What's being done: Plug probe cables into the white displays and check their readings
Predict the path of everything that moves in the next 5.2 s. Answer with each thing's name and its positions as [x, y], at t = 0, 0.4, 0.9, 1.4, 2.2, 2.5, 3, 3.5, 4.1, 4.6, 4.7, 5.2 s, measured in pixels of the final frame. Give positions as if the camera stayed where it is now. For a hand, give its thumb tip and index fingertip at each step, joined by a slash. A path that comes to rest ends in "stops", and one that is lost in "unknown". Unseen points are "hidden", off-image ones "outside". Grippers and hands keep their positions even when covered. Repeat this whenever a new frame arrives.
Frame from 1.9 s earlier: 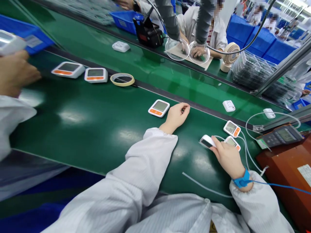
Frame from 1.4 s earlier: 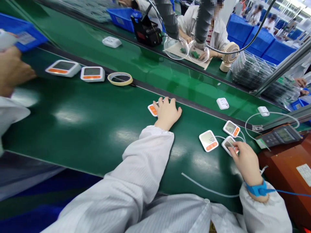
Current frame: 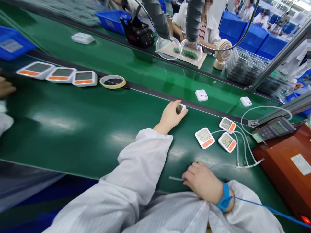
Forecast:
white display with orange buttons: [181, 109] [206, 155] [216, 165] [216, 163] [215, 164] [217, 164] [215, 166] [224, 165] [223, 164] [225, 160] stops
thin translucent probe cable: [214, 167] [225, 168] [227, 184] [226, 184] [225, 184] [225, 184] [224, 184] [231, 185] [227, 182] stops
left hand: [186, 110]/[181, 101] [204, 150]/[212, 143] [217, 157]/[223, 155] [219, 156]/[224, 155] [220, 157]/[223, 154] [222, 157]/[224, 155] [220, 160]/[221, 157] [223, 162]/[221, 156] [222, 169]/[220, 157] [223, 173]/[224, 148] [224, 171]/[225, 149] [223, 170]/[224, 149]
right hand: [182, 185]/[183, 181] [220, 184]/[209, 173] [225, 168]/[220, 165] [223, 165]/[221, 168] [221, 164]/[220, 169] [224, 166]/[222, 169] [221, 166]/[221, 172] [230, 161]/[227, 161] [234, 160]/[228, 158] [225, 167]/[224, 156] [226, 167]/[226, 154] [226, 165]/[226, 152]

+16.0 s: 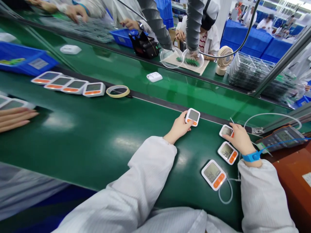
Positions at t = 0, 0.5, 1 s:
white display with orange buttons: [227, 132] [228, 133] [213, 137]
left hand: [193, 122]/[191, 112] [202, 127]/[201, 124] [214, 138]/[215, 139]
right hand: [224, 135]/[229, 123] [225, 131]/[229, 131] [221, 131]/[215, 133]

